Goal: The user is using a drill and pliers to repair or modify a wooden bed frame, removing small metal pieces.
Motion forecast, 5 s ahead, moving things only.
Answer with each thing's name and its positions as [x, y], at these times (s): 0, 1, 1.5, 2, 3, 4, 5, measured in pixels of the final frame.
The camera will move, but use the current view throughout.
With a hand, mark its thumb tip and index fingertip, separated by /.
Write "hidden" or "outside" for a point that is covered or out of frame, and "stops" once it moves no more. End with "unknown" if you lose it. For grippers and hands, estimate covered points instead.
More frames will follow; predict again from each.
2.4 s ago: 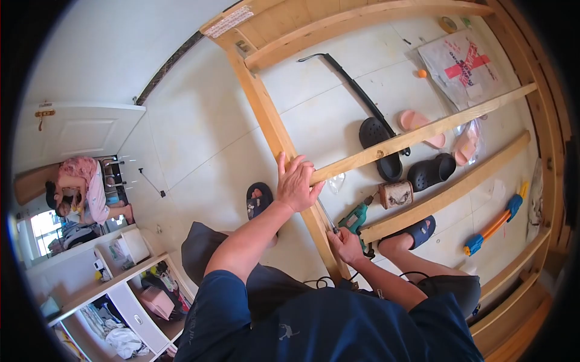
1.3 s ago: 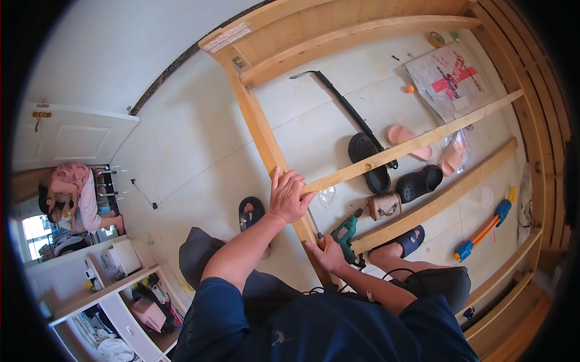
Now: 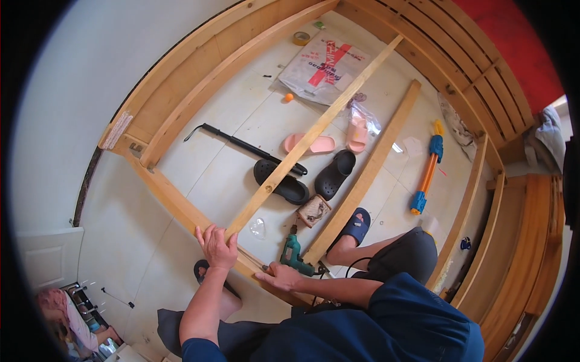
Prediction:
orange-handled screwdriver: [257, 263] [248, 262] [247, 260] [247, 261] [245, 264] [266, 245] [251, 243]
right hand: [256, 274]/[272, 274] [281, 263]/[292, 265] [277, 264]/[286, 265] [276, 267]/[286, 268] [277, 266]/[286, 268] [281, 255]/[288, 257] [287, 255]/[292, 251]

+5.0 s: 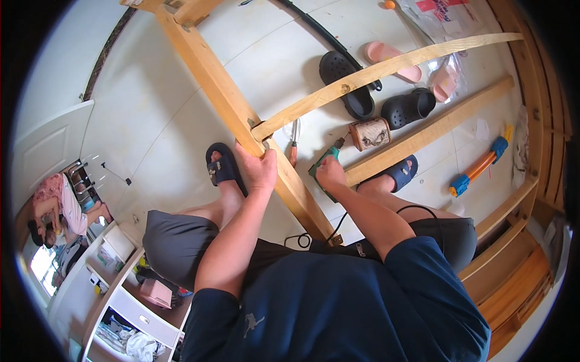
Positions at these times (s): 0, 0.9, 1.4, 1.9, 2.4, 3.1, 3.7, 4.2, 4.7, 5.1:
green electric drill: [326, 159] [326, 174] [331, 186] [303, 210] [284, 201] [299, 215] [316, 175] [298, 160] [299, 224] [333, 302]
left hand: [269, 149]/[242, 132] [265, 149]/[237, 131] [276, 145]/[244, 127] [284, 187]/[282, 165] [276, 176]/[265, 167] [259, 163]/[298, 159] [290, 142]/[311, 141] [267, 148]/[283, 145] [249, 200]/[270, 203] [255, 256]/[274, 247]
right hand: [318, 166]/[325, 163] [318, 174]/[331, 169] [325, 170]/[333, 159] [300, 192]/[295, 172] [284, 235]/[295, 167] [318, 236]/[311, 218] [314, 201]/[313, 181] [289, 207]/[288, 196] [286, 255]/[280, 243] [321, 308]/[317, 261]

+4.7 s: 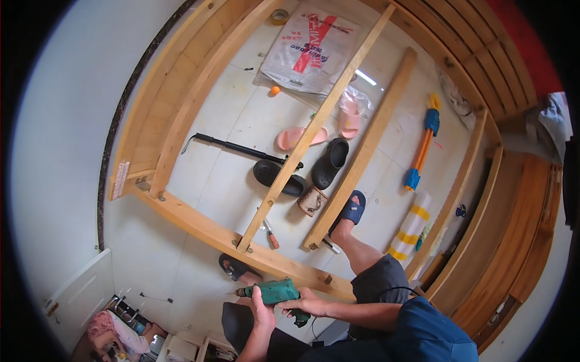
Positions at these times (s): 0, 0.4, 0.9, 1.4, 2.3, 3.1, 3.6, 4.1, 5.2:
green electric drill: [274, 291] [293, 319] [242, 342] [194, 349] [225, 351] [208, 361] outside outside [320, 307]
left hand: [251, 288]/[265, 283] [262, 312]/[274, 305] [231, 322]/[247, 313] [197, 329]/[216, 325] [216, 323]/[228, 321] [204, 341]/[207, 341] [224, 354]/[225, 353] [231, 348]/[229, 344] [269, 273]/[267, 275]
right hand: [280, 306]/[279, 301] [291, 322]/[295, 303] [248, 339]/[250, 321] [209, 349]/[214, 330] [224, 354]/[230, 333] outside/[214, 352] outside/[226, 360] outside [311, 311]/[319, 299]

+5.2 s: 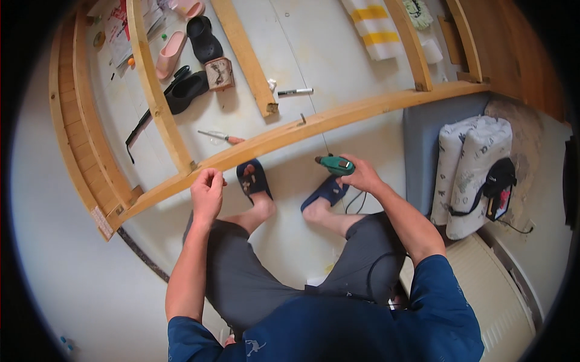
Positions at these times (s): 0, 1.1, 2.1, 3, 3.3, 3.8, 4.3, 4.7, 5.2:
green electric drill: [337, 165] [315, 141] [327, 139] stops
left hand: [220, 172]/[222, 175] [223, 135]/[225, 143] [264, 101]/[259, 99] [307, 111]/[295, 97] [307, 108]/[294, 97] [295, 97]/[283, 84] [293, 97]/[280, 82] [299, 100]/[286, 86] [293, 98]/[281, 84]
right hand: [343, 179]/[342, 158] [318, 144]/[319, 136] [383, 142]/[386, 139] [331, 228]/[330, 229] [328, 247]/[330, 252] [330, 252]/[336, 255] [328, 248]/[329, 249] [347, 234]/[347, 234] [340, 259]/[346, 264]

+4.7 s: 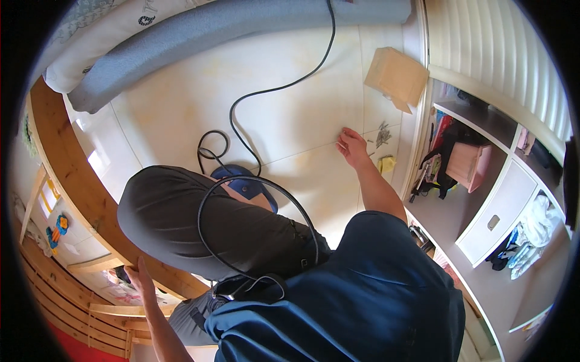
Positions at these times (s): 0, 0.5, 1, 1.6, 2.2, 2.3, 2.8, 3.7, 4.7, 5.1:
long metal screw: hidden hidden hidden hidden [359, 129] [354, 129] [363, 124] [185, 63] [179, 317] [230, 322]
small pile of screws: [382, 135] [394, 131] [365, 128] [361, 118] [361, 118] [361, 118] [361, 118] hidden hidden hidden
left hand: [139, 255]/[134, 259] [141, 249]/[136, 253] [136, 258]/[133, 264] [140, 258]/[133, 258] [140, 258]/[132, 258] [140, 259]/[132, 259] [140, 258]/[134, 259] [147, 256]/[136, 256] [188, 287]/[183, 284] [248, 327]/[246, 326]
right hand: [343, 133]/[344, 129] [386, 136]/[399, 129] [356, 134]/[367, 122] [355, 125]/[360, 120] [358, 128]/[360, 128] [354, 130]/[356, 129] [357, 121]/[358, 122] [182, 56]/[179, 49] [176, 319]/[174, 316] [228, 323]/[227, 320]

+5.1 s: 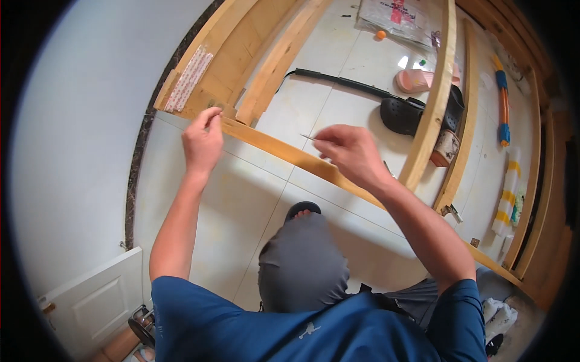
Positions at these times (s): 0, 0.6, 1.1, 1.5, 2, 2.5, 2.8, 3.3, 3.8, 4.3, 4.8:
long metal screw: [307, 137] [250, 118] [249, 119] [247, 119] [247, 121] [256, 125] [259, 125] [248, 121] [264, 129] stops
left hand: [223, 117]/[225, 113] [242, 115]/[241, 113] [238, 115]/[237, 113] [235, 113]/[236, 111] [233, 115]/[236, 112] [232, 118]/[236, 116] [229, 118]/[235, 113] [233, 119]/[238, 110] [235, 118]/[238, 113] stops
right hand: [319, 143]/[319, 142] [257, 120]/[262, 119] [256, 118]/[258, 120] [254, 117]/[258, 121] [253, 120]/[259, 125] [262, 122]/[262, 125] [265, 119]/[264, 122] [259, 123]/[261, 127] [274, 129]/[274, 134] [273, 130]/[273, 134] [270, 132]/[270, 136]

